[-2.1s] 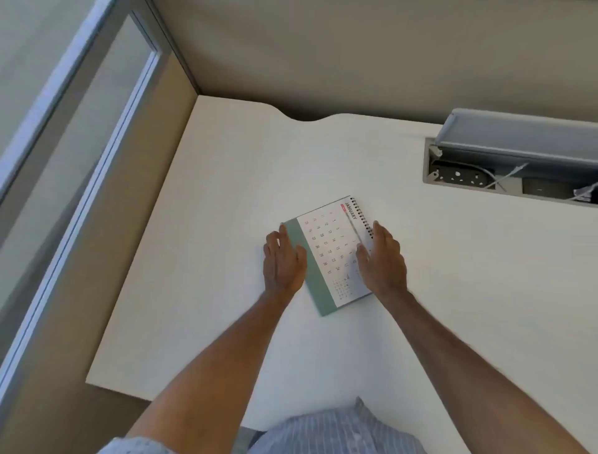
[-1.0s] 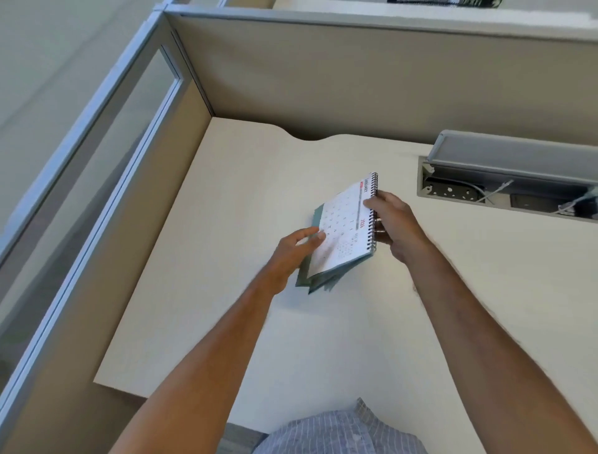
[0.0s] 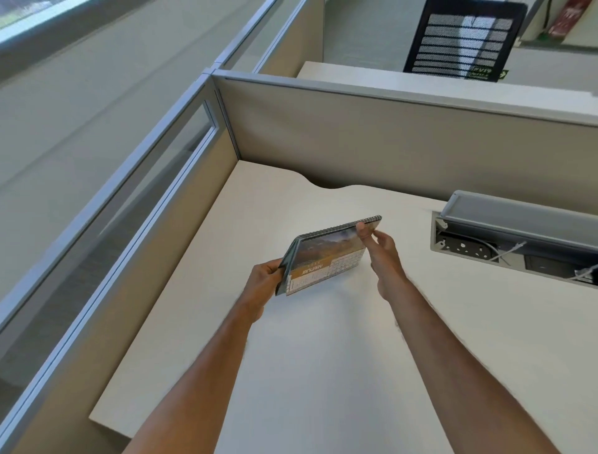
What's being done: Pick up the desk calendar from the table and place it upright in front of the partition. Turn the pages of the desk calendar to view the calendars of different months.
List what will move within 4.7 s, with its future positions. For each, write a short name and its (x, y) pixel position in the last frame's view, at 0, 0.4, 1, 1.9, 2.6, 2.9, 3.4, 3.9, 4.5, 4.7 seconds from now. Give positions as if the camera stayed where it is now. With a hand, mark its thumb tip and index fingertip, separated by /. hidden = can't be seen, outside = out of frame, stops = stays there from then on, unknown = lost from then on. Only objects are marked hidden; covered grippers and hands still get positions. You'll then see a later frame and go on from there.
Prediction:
spiral-bound desk calendar: (327, 255) (321, 253) (304, 248) (263, 182) (261, 180) (265, 182) (265, 183) (257, 178) stops
left hand: (287, 270)/(299, 265) (274, 271)/(289, 261) (247, 253)/(253, 248) (216, 172)/(217, 170) (217, 165)/(219, 164) (216, 166)/(219, 165) (216, 167)/(220, 166) (211, 169)/(221, 166) (216, 166)/(220, 170) (216, 165)/(221, 171)
right hand: (356, 224)/(364, 234) (348, 245)/(361, 239) (343, 242)/(341, 237) (298, 185)/(297, 172) (303, 197)/(299, 185) (299, 194)/(305, 193) (306, 192)/(306, 196) (306, 163)/(309, 153) (296, 106)/(285, 117) (296, 110)/(284, 122)

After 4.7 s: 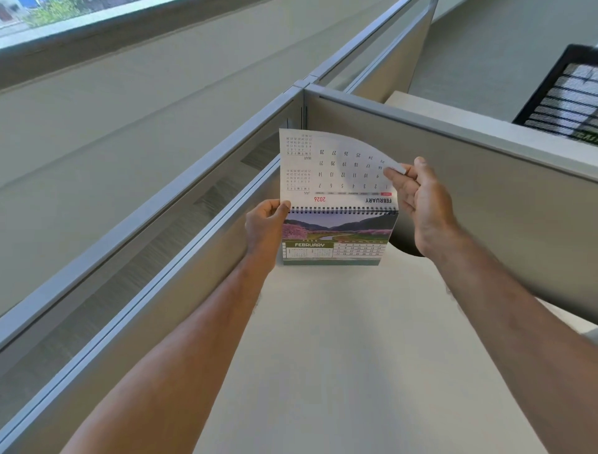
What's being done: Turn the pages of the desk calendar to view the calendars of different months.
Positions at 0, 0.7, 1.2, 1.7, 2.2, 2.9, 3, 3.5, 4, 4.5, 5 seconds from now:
left hand: (283, 202)/(287, 210) (283, 200)/(284, 203) (282, 200)/(285, 206) (284, 200)/(286, 206) (283, 208)/(291, 207) (285, 203)/(284, 206) (285, 201)/(280, 203) (283, 205)/(287, 209) (284, 204)/(287, 209) (284, 204)/(286, 210) (280, 216)/(292, 206)
right hand: (419, 160)/(395, 171) (386, 258)/(384, 242) (378, 257)/(385, 258) (387, 259)/(393, 267) (413, 217)/(416, 202) (389, 211)/(394, 189) (391, 221)/(391, 196) (388, 258)/(393, 242) (381, 258)/(388, 262) (389, 261)/(393, 264) (414, 231)/(411, 213)

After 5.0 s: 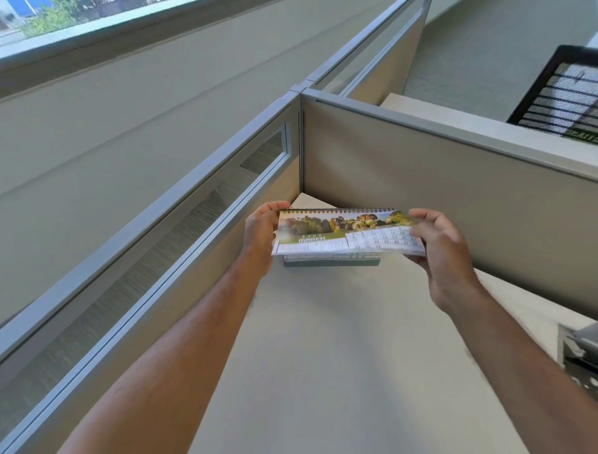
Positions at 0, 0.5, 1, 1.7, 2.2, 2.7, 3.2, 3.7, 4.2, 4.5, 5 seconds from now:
left hand: (280, 219)/(291, 209) (286, 207)/(287, 211) (286, 204)/(286, 207) (285, 207)/(285, 218) (286, 207)/(286, 219) (286, 207)/(289, 213) (283, 219)/(291, 213) (283, 216)/(290, 216) (284, 206)/(282, 212) stops
right hand: (412, 231)/(409, 214) (427, 174)/(413, 174) (387, 230)/(383, 206) (388, 264)/(387, 243) (382, 257)/(387, 259) (387, 261)/(395, 257) (419, 203)/(410, 189) (422, 175)/(397, 175) (393, 222)/(384, 201) (399, 230)/(391, 205) (378, 259)/(385, 244)

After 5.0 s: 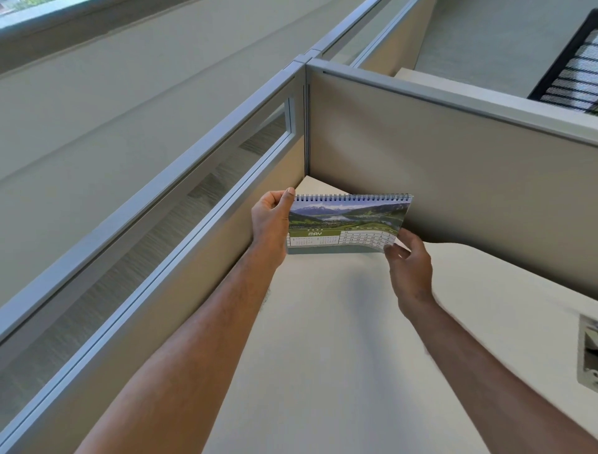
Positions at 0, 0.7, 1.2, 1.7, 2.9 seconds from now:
left hand: (287, 190)/(291, 202) (287, 189)/(293, 193) (285, 210)/(295, 200) (290, 189)/(290, 194) (289, 191)/(291, 197)
right hand: (389, 246)/(396, 230) (414, 240)/(417, 220) (447, 158)/(419, 165) (406, 189)/(408, 171) (410, 217)/(408, 189)

